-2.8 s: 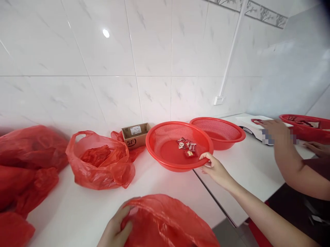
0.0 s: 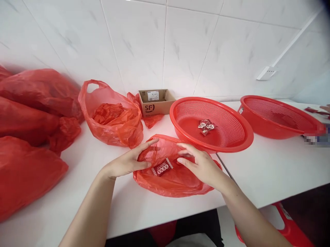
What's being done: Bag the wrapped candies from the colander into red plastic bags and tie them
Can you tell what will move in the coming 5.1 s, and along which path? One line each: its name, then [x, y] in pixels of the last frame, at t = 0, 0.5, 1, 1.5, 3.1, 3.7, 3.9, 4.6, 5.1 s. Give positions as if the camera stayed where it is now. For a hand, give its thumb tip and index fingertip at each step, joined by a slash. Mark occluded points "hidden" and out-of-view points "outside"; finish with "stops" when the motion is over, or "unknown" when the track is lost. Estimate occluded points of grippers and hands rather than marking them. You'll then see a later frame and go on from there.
red plastic bag: [173, 172] [175, 171] [176, 172] [176, 171] [175, 172] [175, 171] [176, 171] [175, 171] [182, 176]
dark red wrapped candies: [205, 131] [205, 131] [205, 133] [208, 134] [180, 164] stops
red and silver wrapped candies: [207, 125] [207, 125] [207, 125] [207, 125] hidden [201, 113] [190, 132] [161, 163] [161, 163]
left hand: [152, 163]/[157, 141] [153, 162]/[157, 140] [154, 161]/[158, 140] [155, 159]/[158, 140] [153, 161]/[158, 139] [153, 160]/[157, 137] [153, 161]/[156, 135] [147, 156]/[146, 133] [124, 157]/[121, 162]
right hand: [179, 161]/[177, 146] [207, 132]/[204, 117] [209, 133]/[208, 130] [208, 141]/[202, 135] unknown

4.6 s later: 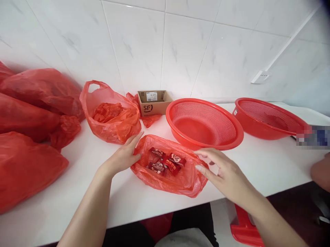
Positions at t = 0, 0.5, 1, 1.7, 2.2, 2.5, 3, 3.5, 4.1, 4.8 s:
red plastic bag: [169, 167] [174, 169] [131, 154] [102, 125] [117, 169] [132, 171] [136, 163] [149, 198] [151, 183] [154, 182]
left hand: [143, 152]/[143, 132] [122, 151]/[119, 156] unknown
right hand: [198, 165]/[194, 153] [220, 148]/[217, 136] [264, 2]/outside unknown

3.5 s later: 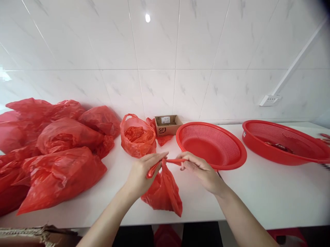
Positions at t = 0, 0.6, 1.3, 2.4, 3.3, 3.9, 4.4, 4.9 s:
red plastic bag: [162, 190] [163, 187] [165, 189] [164, 193] [168, 199] hidden hidden hidden
left hand: [159, 162]/[168, 156] [137, 178]/[143, 175] [150, 178]/[154, 172] [136, 183]/[139, 190] [165, 193]/[172, 185] unknown
right hand: [183, 161]/[181, 170] [197, 164]/[197, 170] [182, 177]/[184, 176] [196, 172]/[193, 175] [197, 180]/[198, 183] unknown

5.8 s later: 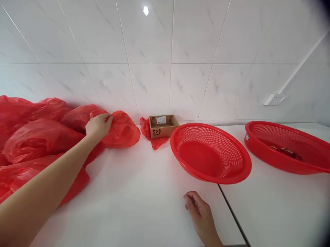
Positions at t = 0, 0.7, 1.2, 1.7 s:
red plastic bag: hidden [123, 134] [102, 114] [129, 137]
red bag stuffed with spare bags: [119, 130] [112, 144] stops
left hand: [112, 117]/[112, 119] [125, 130]/[123, 130] [88, 87]/[92, 89] [104, 108]/[108, 111]
right hand: [186, 197]/[185, 204] [184, 197]/[184, 204] [184, 198]/[184, 205] [174, 196]/[172, 195]

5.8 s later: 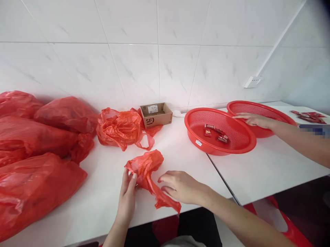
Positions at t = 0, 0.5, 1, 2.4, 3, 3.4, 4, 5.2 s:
red plastic bag: [150, 175] [158, 178] [165, 175] [174, 179] [180, 202] [166, 187] [171, 190] [174, 189]
dark brown wrapped candies: [223, 138] [223, 138] [223, 138] [223, 138] [223, 138] [223, 154] [174, 176] [171, 179]
left hand: [135, 175]/[129, 165] [146, 176]/[134, 163] [133, 189]/[134, 173] [145, 182]/[146, 164] [145, 188]/[145, 173] [138, 185]/[136, 174] [146, 184]/[140, 171] [146, 190]/[140, 175]
right hand: [164, 187]/[158, 182] [167, 169]/[166, 164] [190, 154]/[189, 154] [196, 183]/[181, 166] [209, 145]/[206, 132] [223, 162]/[219, 155] [176, 181]/[173, 178] [222, 163]/[215, 155]

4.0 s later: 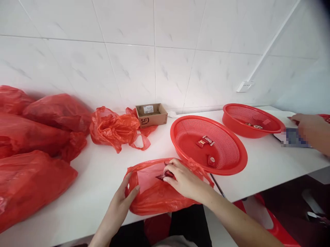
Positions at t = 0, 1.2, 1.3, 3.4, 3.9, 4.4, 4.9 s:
red plastic bag: [162, 189] [165, 187] [164, 187] [164, 190] [167, 192] [164, 193] [149, 175]
red candy with round white logo: [211, 161] [211, 161] [217, 162] [153, 187] hidden hidden hidden
red candy with white lettering: [208, 140] [208, 140] [208, 140] hidden [153, 185] [153, 185] hidden
left hand: [138, 182]/[133, 170] [138, 188]/[133, 174] [138, 187]/[133, 173] [130, 198]/[126, 180] [124, 196]/[122, 184] [122, 200]/[122, 204] [62, 131]/[68, 132]
right hand: [167, 178]/[165, 176] [213, 163]/[207, 156] [218, 166]/[213, 161] unknown

